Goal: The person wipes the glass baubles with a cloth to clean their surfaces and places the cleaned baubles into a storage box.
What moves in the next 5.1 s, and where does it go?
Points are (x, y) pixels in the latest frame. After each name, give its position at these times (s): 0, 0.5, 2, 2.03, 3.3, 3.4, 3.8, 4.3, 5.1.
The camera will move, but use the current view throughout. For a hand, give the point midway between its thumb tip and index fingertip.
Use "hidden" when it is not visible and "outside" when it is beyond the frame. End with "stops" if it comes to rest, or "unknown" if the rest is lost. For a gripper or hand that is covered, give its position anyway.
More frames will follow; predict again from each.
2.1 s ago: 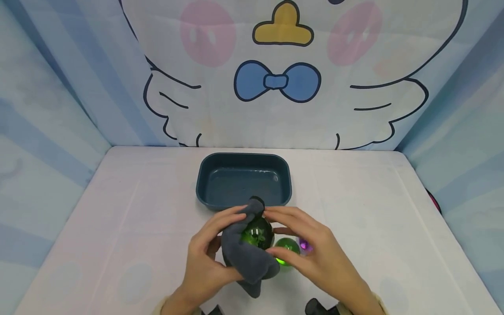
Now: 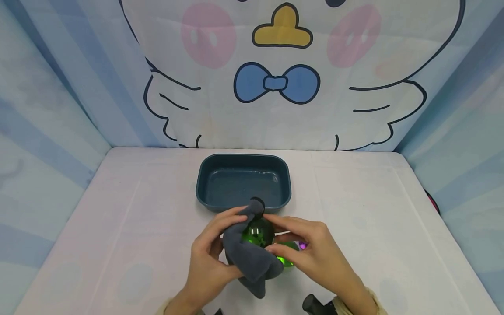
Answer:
right hand: (267, 231) (266, 242) (263, 242) (263, 241) (264, 239) (265, 235) (267, 233) (263, 241) (264, 233)

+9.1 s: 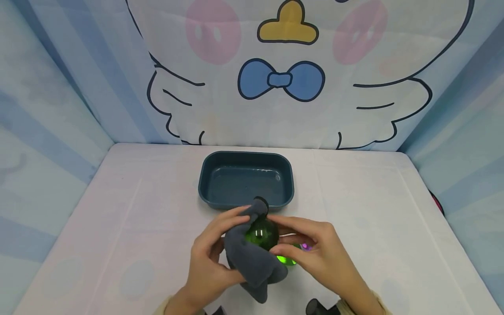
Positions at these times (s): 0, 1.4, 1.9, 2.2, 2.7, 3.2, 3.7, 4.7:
gray cleaning cloth: (251, 259) (250, 257) (249, 254) (249, 254) (249, 250) (232, 240) (228, 243) hidden
green glass ball: (261, 234) (262, 234) (256, 232) (254, 231) (255, 227) (248, 203) (245, 194) (239, 192)
left hand: (255, 238) (254, 235) (251, 232) (252, 233) (254, 232) (232, 227) (227, 231) unknown
right hand: (271, 233) (268, 230) (266, 237) (264, 233) (265, 225) (262, 202) (253, 185) (242, 185)

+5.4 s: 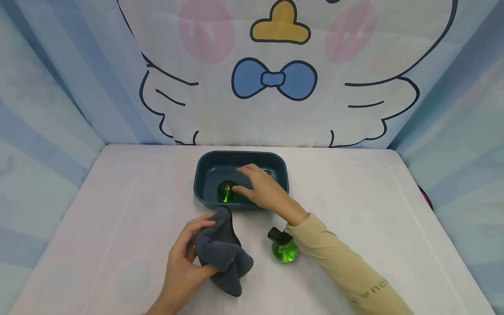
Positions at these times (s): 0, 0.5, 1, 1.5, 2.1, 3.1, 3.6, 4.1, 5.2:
gray cleaning cloth: (222, 251) (225, 253) (226, 253) (225, 254) (225, 255) (227, 248) (236, 239) (244, 232) (250, 227)
green glass ball: (285, 249) (285, 249) (285, 249) (285, 249) (285, 249) (278, 231) (262, 217) (255, 211) (263, 209)
left hand: (223, 238) (226, 239) (228, 240) (228, 240) (228, 240) (230, 234) (240, 227) (248, 217) (249, 214)
right hand: (236, 179) (250, 185) (264, 203) (272, 231) (278, 253) (274, 231) (260, 214) (253, 206) (262, 205)

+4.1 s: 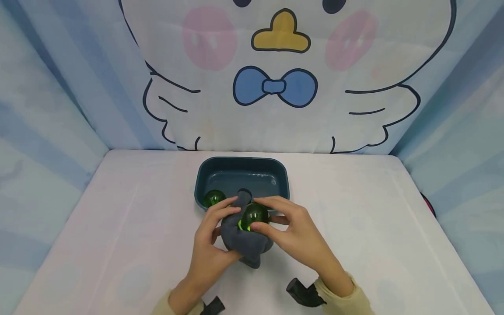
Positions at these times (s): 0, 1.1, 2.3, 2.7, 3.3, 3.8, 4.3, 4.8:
green glass ball: (254, 218) (262, 216) (263, 224) (255, 216) (256, 221) stops
right hand: (253, 213) (262, 211) (267, 215) (263, 217) (263, 218) (260, 230) (265, 224) (263, 221)

